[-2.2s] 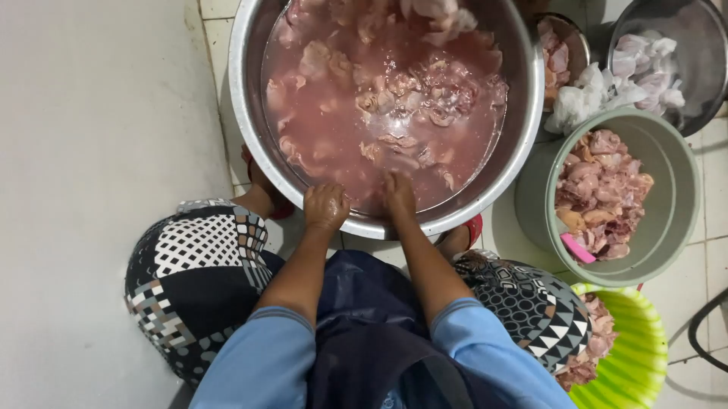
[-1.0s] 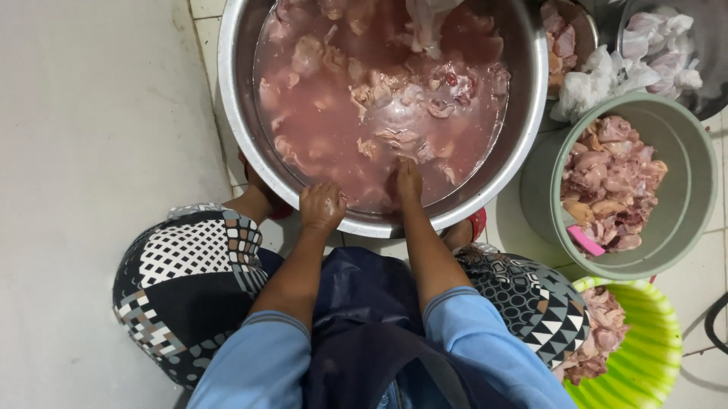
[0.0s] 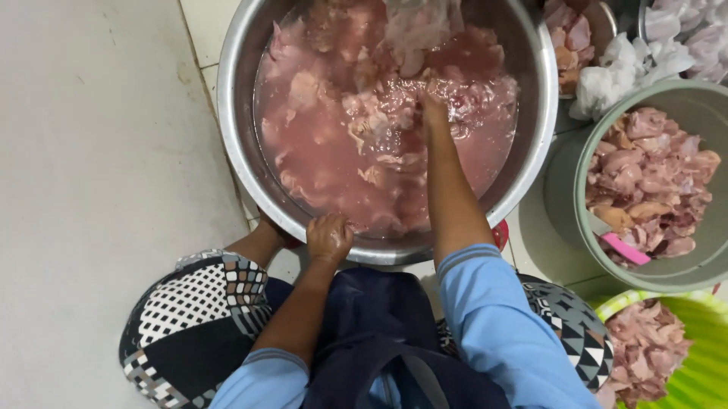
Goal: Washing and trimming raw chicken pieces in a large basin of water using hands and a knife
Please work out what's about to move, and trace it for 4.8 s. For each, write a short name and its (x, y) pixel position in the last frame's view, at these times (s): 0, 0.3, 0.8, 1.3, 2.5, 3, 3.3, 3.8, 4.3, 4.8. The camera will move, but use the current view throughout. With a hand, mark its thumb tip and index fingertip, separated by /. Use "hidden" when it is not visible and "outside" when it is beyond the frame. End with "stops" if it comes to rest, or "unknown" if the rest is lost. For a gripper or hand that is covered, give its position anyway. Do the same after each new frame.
reddish clump of raw chicken pieces: hidden hidden (402, 68) (416, 57) (383, 184) (373, 192) (368, 194) (378, 191) (348, 173) (348, 173)
pale chicken drumstick: hidden hidden hidden hidden hidden hidden hidden hidden (449, 144) (434, 159)
left hand: (347, 225)/(345, 224) (348, 227)/(345, 222) (389, 57)/(374, 50) (404, 72)/(396, 60) (384, 162)/(373, 155) (377, 165)/(371, 161) (376, 174)/(367, 173) (366, 189)/(364, 189) (324, 176)/(310, 177) (421, 174)/(412, 148)
right hand: (419, 90)/(418, 95) (406, 136)/(414, 133) (430, 71)/(429, 77) (418, 88)/(441, 74) (394, 187)/(401, 172) (380, 186)/(382, 176) (382, 180)/(382, 178) (409, 148)/(408, 153) (473, 138)/(472, 139) (467, 130)/(453, 130)

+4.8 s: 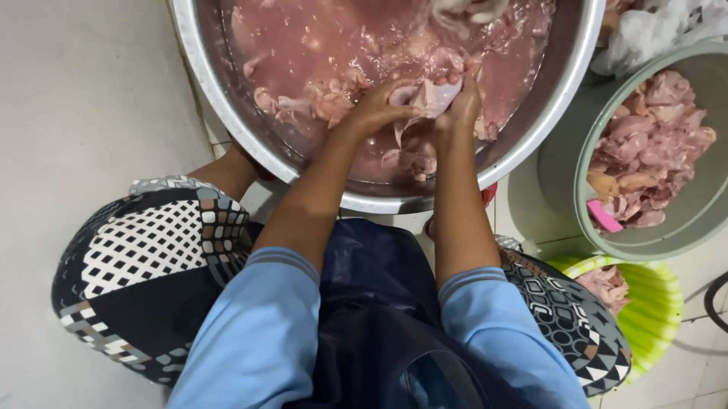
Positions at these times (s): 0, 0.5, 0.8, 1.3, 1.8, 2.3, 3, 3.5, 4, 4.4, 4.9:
pale chicken drumstick: (435, 97) (490, 81) (482, 59) stops
chicken piece with yellowish skin: (412, 103) (405, 103) (400, 105) (395, 100) (394, 94) (396, 94) (404, 91) (333, 44) (335, 16) stops
small cluster of pink chicken pieces: hidden hidden hidden hidden hidden hidden hidden hidden hidden (345, 100) (378, 103)
left hand: (420, 113)/(412, 80) (395, 114)/(385, 94) (394, 115)/(381, 94) (397, 100)/(378, 78) (384, 83)/(362, 72) (396, 102)/(372, 67) (410, 89)/(380, 55) (309, 38)/(280, 41) (300, 88)/(290, 73) (325, 108)/(321, 98) (363, 83)/(353, 93)
right hand: (476, 66)/(461, 64) (528, 45)/(527, 40) (408, 124)/(415, 86) (405, 133)/(409, 98) (406, 114)/(415, 81) (431, 92)/(449, 82) (419, 76)/(427, 65) (436, 100)/(432, 101) (332, 101)/(337, 86) (353, 102)/(365, 89) (398, 96)/(396, 98)

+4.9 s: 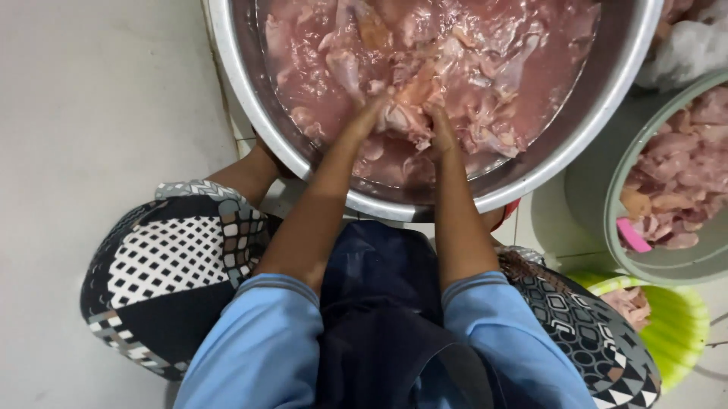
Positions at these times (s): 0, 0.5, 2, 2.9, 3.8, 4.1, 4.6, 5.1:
small cluster of pink chicken pieces: (404, 111) (412, 130) (423, 115) (418, 109) (421, 94) (377, 92) (325, 69) hidden
left hand: (391, 92)/(378, 100) (397, 113)/(380, 103) (425, 112)/(401, 97) (414, 115)/(402, 105) (422, 112)/(409, 75) (378, 81)/(380, 83) (351, 107)/(335, 97) (364, 63)/(363, 43)
right hand: (424, 104)/(421, 106) (414, 125)/(418, 137) (424, 102)/(436, 100) (423, 102)/(434, 94) (420, 114)/(423, 93) (454, 95)/(448, 95) (371, 127)/(399, 97) (416, 54)/(410, 49)

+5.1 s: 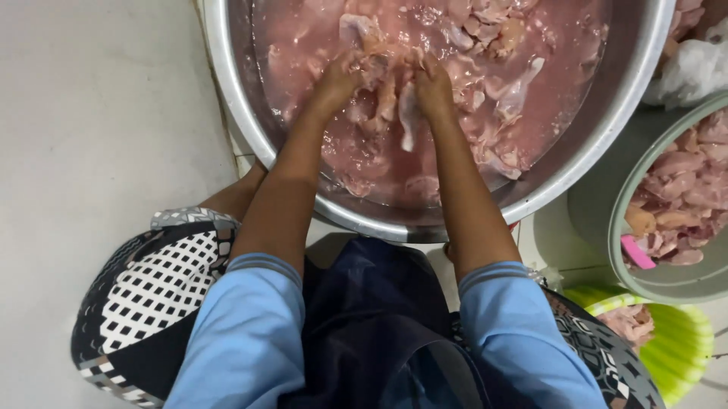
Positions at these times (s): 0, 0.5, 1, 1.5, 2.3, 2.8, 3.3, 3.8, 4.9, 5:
stringy bunch of raw chicken pieces: (384, 85) (369, 82) (408, 113) (391, 88) hidden hidden hidden hidden hidden hidden
large round clump of raw chicken: (487, 23) (487, 23) (487, 23) (487, 23) (469, 15) (425, 90) (396, 124) (405, 123) (402, 139) (399, 137)
left hand: (362, 75)/(361, 54) (381, 98)/(360, 81) (407, 104)/(390, 87) (409, 104)/(398, 112) outside (396, 83)/(376, 76) (381, 126)/(364, 121) (375, 124)/(361, 97) (403, 124)/(368, 93) (394, 118)/(363, 95)
right hand: (415, 66)/(409, 60) (376, 102)/(375, 92) (381, 134)/(389, 120) (388, 126)/(397, 135) outside (443, 116)/(476, 84) (396, 146)/(445, 119) (428, 115)/(455, 110) (405, 153)/(422, 110) (419, 140)/(442, 101)

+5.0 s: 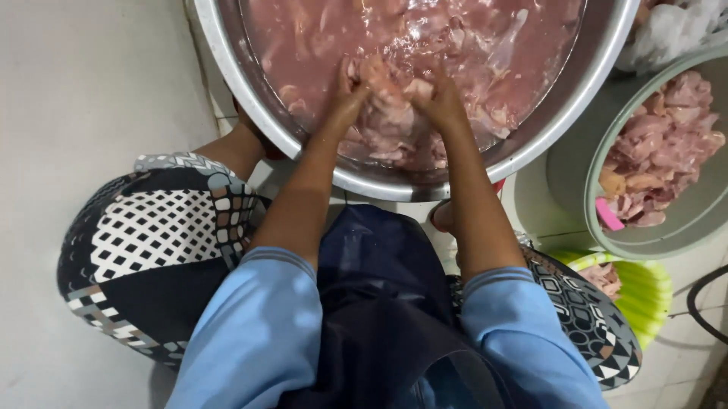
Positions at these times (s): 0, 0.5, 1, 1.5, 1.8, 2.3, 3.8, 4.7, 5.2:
large round clump of raw chicken: (388, 102) (395, 86) (400, 75) (400, 66) (400, 65) (404, 62) (396, 54) (427, 86) (429, 105)
left hand: (383, 82)/(350, 60) (383, 116)/(359, 97) (386, 101)/(370, 87) (399, 90)/(374, 86) (383, 75)/(376, 84) (370, 60)/(384, 71) (370, 52)/(372, 56) (423, 113)/(419, 65) (419, 122)/(421, 93)
right hand: (408, 104)/(430, 64) (404, 110)/(428, 104) (401, 117)/(414, 103) (402, 109)/(410, 111) (407, 106)/(424, 98) (405, 102)/(413, 107) (440, 108)/(432, 110) (437, 102)/(448, 71) (436, 116)/(442, 88)

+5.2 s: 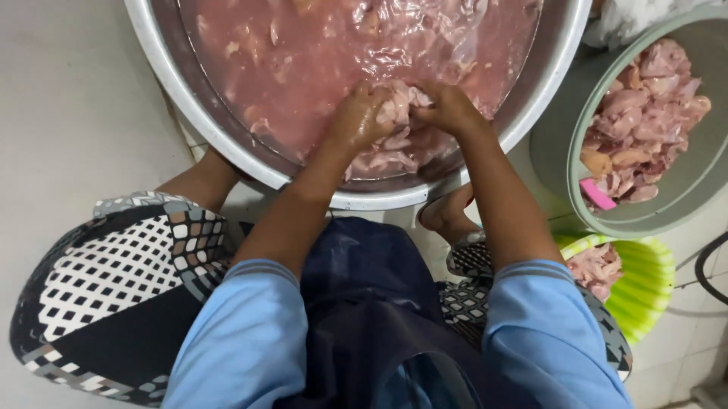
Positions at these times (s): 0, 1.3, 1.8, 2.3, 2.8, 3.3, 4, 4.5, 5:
large round clump of raw chicken: (398, 109) (382, 101) (394, 96) (378, 78) (342, 80) (332, 76) (325, 78) (331, 104) (329, 95)
left hand: (391, 127)/(389, 97) (379, 116)/(381, 92) (362, 94)/(361, 82) (362, 66)/(365, 28) (322, 62)/(305, 35) (320, 61)/(281, 33) (294, 65)/(280, 54) (308, 80)/(306, 59) (317, 116)/(314, 72)
right hand: (408, 119)/(411, 89) (381, 117)/(382, 86) (413, 110)/(416, 77) (407, 70)/(422, 55) (377, 62)/(396, 36) (347, 87)/(356, 67) (347, 68)/(348, 70) (334, 106)/(345, 71) (329, 88)/(358, 72)

